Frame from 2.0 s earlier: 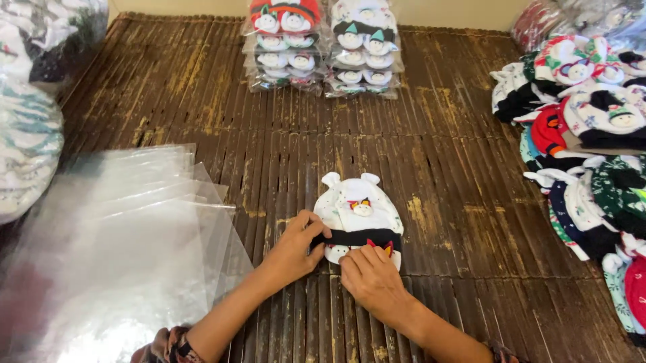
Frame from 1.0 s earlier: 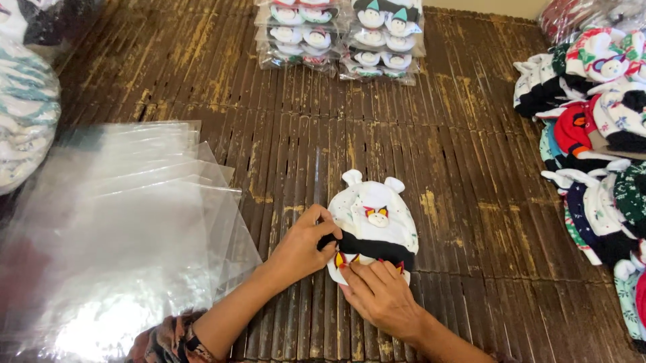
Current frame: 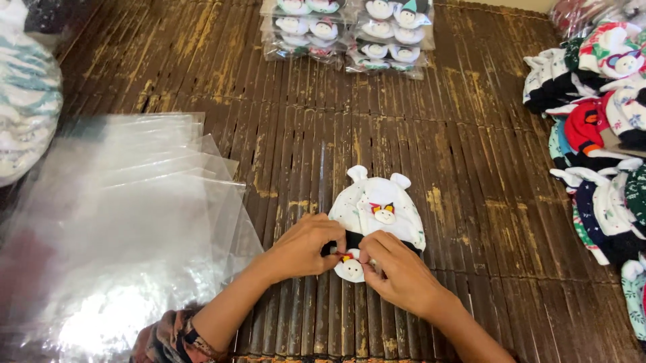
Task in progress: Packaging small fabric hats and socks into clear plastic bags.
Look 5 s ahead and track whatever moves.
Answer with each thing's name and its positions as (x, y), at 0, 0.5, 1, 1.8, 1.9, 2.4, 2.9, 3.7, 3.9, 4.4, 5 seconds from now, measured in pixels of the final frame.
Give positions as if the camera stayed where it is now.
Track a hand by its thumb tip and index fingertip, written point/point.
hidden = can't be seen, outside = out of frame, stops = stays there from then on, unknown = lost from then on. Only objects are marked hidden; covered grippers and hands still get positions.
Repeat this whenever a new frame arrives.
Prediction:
left hand: (333, 258)/(335, 254) (339, 256)/(340, 252) (359, 261)/(368, 253) (357, 257)/(363, 238) (361, 262)/(366, 241) (362, 277)/(365, 242) (361, 263)/(369, 245) (355, 250)/(367, 238) (351, 246)/(361, 235) (341, 254)/(347, 249) (345, 251)/(354, 240)
right hand: (368, 270)/(367, 263) (374, 261)/(364, 243) (405, 262)/(405, 252) (378, 284)/(395, 260) (378, 298)/(397, 264) (383, 270)/(392, 266) (405, 258)/(395, 242) (389, 254)/(383, 245) (386, 256)/(379, 249) (379, 260)/(370, 253) (406, 242)/(401, 233)

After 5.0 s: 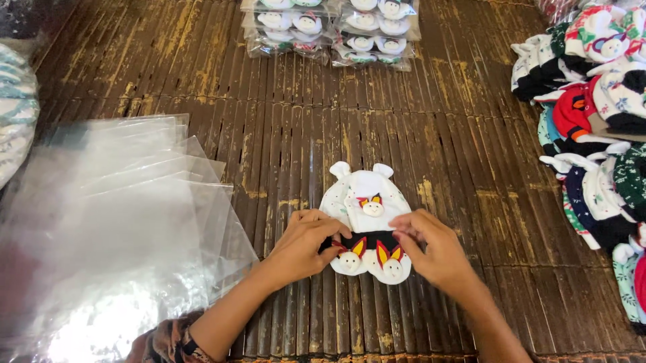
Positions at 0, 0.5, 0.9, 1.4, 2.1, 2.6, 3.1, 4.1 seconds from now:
white eared baby hat with matching bunny socks: (366, 223) (375, 228) (375, 228) (375, 228) (375, 228) (375, 231) (442, 286) (386, 254)
clear plastic bag: (153, 256) (153, 256) (160, 249) (285, 227) (367, 196) (383, 7) (322, 159) (303, 187)
left hand: (338, 248)/(347, 237) (279, 218)/(287, 206) (160, 241)/(159, 235) (319, 175)/(313, 178) (352, 223)/(356, 223) (342, 97)/(365, 91) (345, 213)/(349, 200) (341, 221)/(348, 217)
right hand: (400, 237)/(394, 228) (412, 221)/(411, 220) (415, 228)/(414, 224) (355, 290)/(347, 210) (434, 223)/(435, 240) (377, 224)/(384, 215) (464, 269)/(466, 248) (356, 263)/(350, 220)

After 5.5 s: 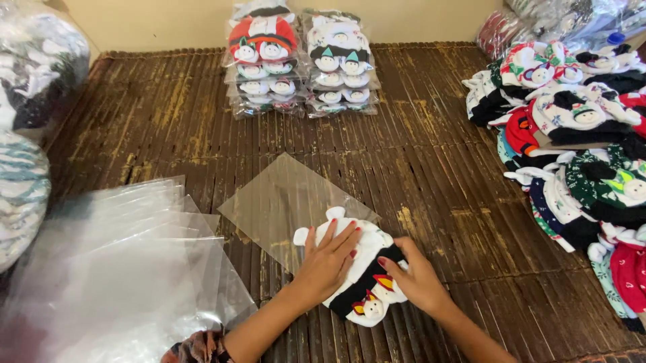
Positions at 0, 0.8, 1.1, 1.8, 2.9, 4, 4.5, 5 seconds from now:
white eared baby hat with matching bunny socks: (353, 266) (354, 250) (353, 252) (355, 236) (354, 221) (344, 206) (345, 207) (349, 202)
clear plastic bag: (295, 214) (329, 205) (328, 205) (351, 212) (351, 222) (346, 218) (349, 221) (350, 207)
left hand: (349, 259)/(357, 232) (356, 282)/(380, 252) (356, 281)/(370, 251) (319, 272)/(331, 255) (343, 276)/(364, 250) (311, 251)/(309, 251) (308, 253)/(307, 251) (301, 232)/(304, 231)
right hand: (385, 263)/(388, 247) (388, 257)/(407, 245) (391, 255)/(386, 246) (395, 267)/(399, 260) (348, 272)/(344, 239) (394, 232)/(395, 237) (400, 233)/(400, 240) (409, 225)/(403, 228)

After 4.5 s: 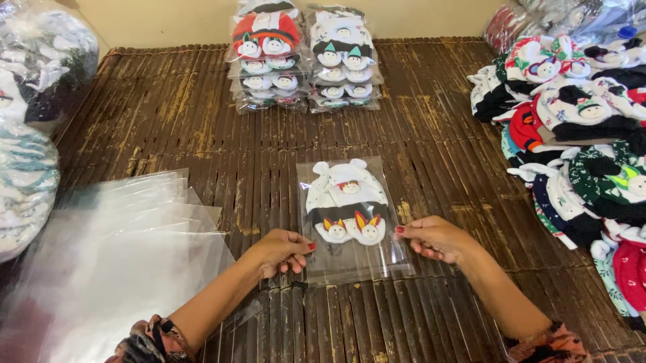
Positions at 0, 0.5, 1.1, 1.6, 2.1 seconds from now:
white eared baby hat with matching bunny socks: (346, 203) (350, 197) (346, 205) (349, 193) (280, 140)
clear plastic bag: (350, 217) (351, 202) (347, 206) (350, 193) (281, 141)
left hand: (309, 248)/(308, 246) (302, 227)/(305, 226) (306, 214)/(294, 211) (323, 193)/(311, 183) (253, 154)/(243, 144)
right hand: (401, 229)/(401, 236) (410, 220)/(405, 223) (394, 228)/(395, 221) (396, 230)/(399, 218) (403, 235)/(398, 229)

